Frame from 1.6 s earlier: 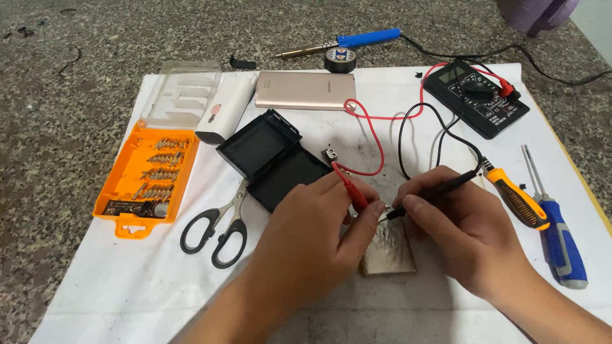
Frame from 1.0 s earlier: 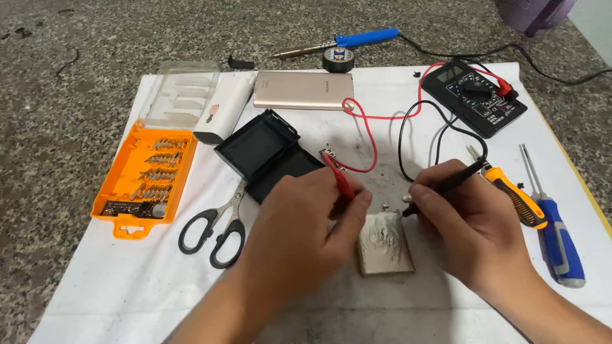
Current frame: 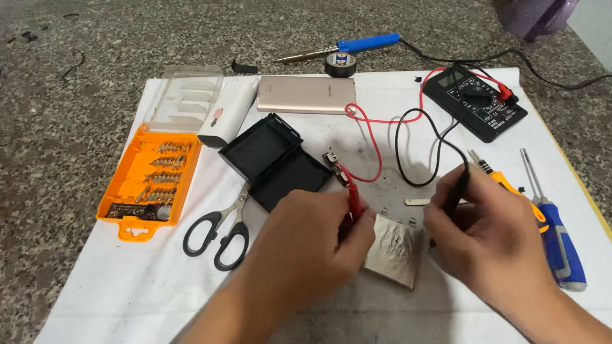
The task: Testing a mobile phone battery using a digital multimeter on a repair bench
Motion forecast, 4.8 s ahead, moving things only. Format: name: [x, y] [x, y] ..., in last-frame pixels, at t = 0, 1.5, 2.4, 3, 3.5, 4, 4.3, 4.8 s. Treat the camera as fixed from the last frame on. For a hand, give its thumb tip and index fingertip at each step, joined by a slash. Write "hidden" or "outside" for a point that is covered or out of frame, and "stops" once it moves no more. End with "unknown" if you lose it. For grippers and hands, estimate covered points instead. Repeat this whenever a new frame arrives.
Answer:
red multimeter probe: [355, 202] [328, 184] [329, 185] [342, 196] [334, 188] [345, 193] [351, 198] [350, 198]
black multimeter probe: [454, 198] [457, 212] [445, 196] [451, 199] [447, 196] [438, 192] [430, 204] [430, 196]
silver pouch battery with yellow edges: [392, 250] [361, 235] [376, 228] [385, 226] stops
left hand: [372, 217]/[345, 241] [341, 193]/[323, 215] [353, 185]/[330, 215] [367, 198]/[346, 230] [361, 188]/[363, 218] [373, 198]/[369, 228] [380, 203]/[364, 233] [380, 203]/[365, 229]
right hand: [435, 212]/[441, 213] [420, 206]/[438, 218] [445, 182]/[422, 200] [446, 180]/[424, 207] [428, 195]/[422, 202] [411, 201]/[408, 204] [399, 214]/[400, 209] [405, 204]/[403, 207]

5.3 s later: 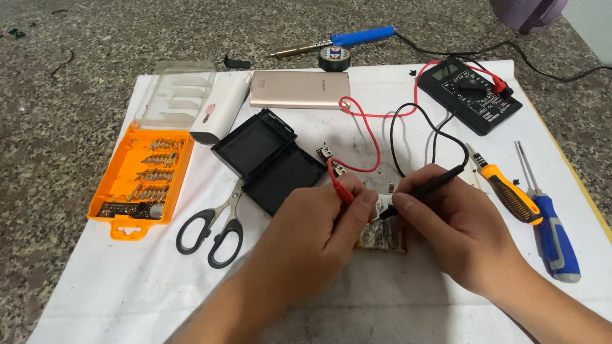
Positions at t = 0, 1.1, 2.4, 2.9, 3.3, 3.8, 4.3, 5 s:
left hand: [372, 197]/[355, 229] [374, 200]/[360, 226] [382, 208]/[367, 235] [380, 207]/[370, 227] [379, 208]/[370, 230] [380, 207]/[366, 233] [380, 208]/[365, 228] [381, 207]/[362, 229]
right hand: [401, 199]/[399, 202] [399, 200]/[397, 204] [402, 200]/[399, 213] [401, 203]/[398, 220] [399, 203]/[398, 210] [393, 211]/[391, 216] [398, 206]/[395, 209] [405, 189]/[405, 200]

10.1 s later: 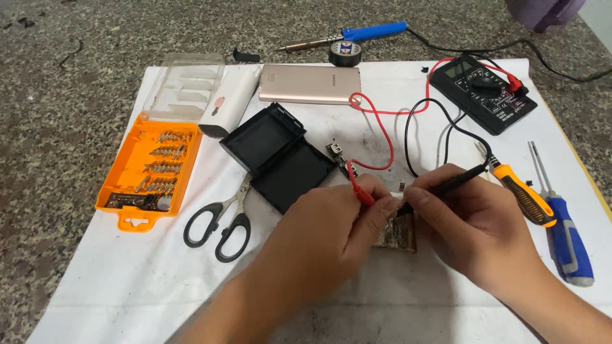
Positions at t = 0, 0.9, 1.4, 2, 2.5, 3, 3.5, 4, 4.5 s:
left hand: [392, 205]/[381, 226] [394, 203]/[379, 226] [396, 206]/[383, 222] [394, 204]/[380, 225] [394, 205]/[377, 227] [394, 207]/[377, 224] [394, 204]/[380, 226] [386, 198]/[381, 211] [387, 198]/[372, 214]

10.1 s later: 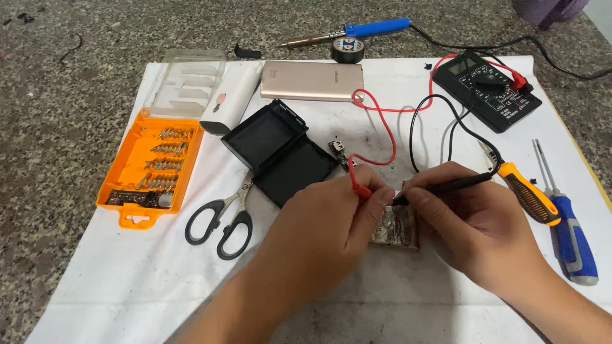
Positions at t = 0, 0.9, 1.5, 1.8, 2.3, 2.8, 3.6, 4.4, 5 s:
red multimeter probe: [362, 191] [362, 191] [362, 190] [362, 190] [362, 191] [371, 201] [374, 203] [368, 199] [365, 194]
black multimeter probe: [442, 187] [441, 188] [442, 188] [442, 189] [459, 186] [449, 187] [451, 187] [450, 181] [450, 180]
left hand: [388, 196]/[373, 212] [389, 196]/[376, 209] [388, 194]/[372, 214] [388, 195]/[374, 212] [388, 196]/[370, 212] [401, 204]/[388, 217] [402, 208]/[386, 224] [395, 205]/[383, 221] [392, 200]/[383, 223]
right hand: [415, 193]/[409, 197] [415, 194]/[408, 194] [415, 194]/[410, 196] [414, 196]/[409, 197] [438, 181]/[426, 200] [431, 184]/[422, 202] [426, 187]/[421, 201] [434, 175]/[421, 193] [433, 177]/[420, 195]

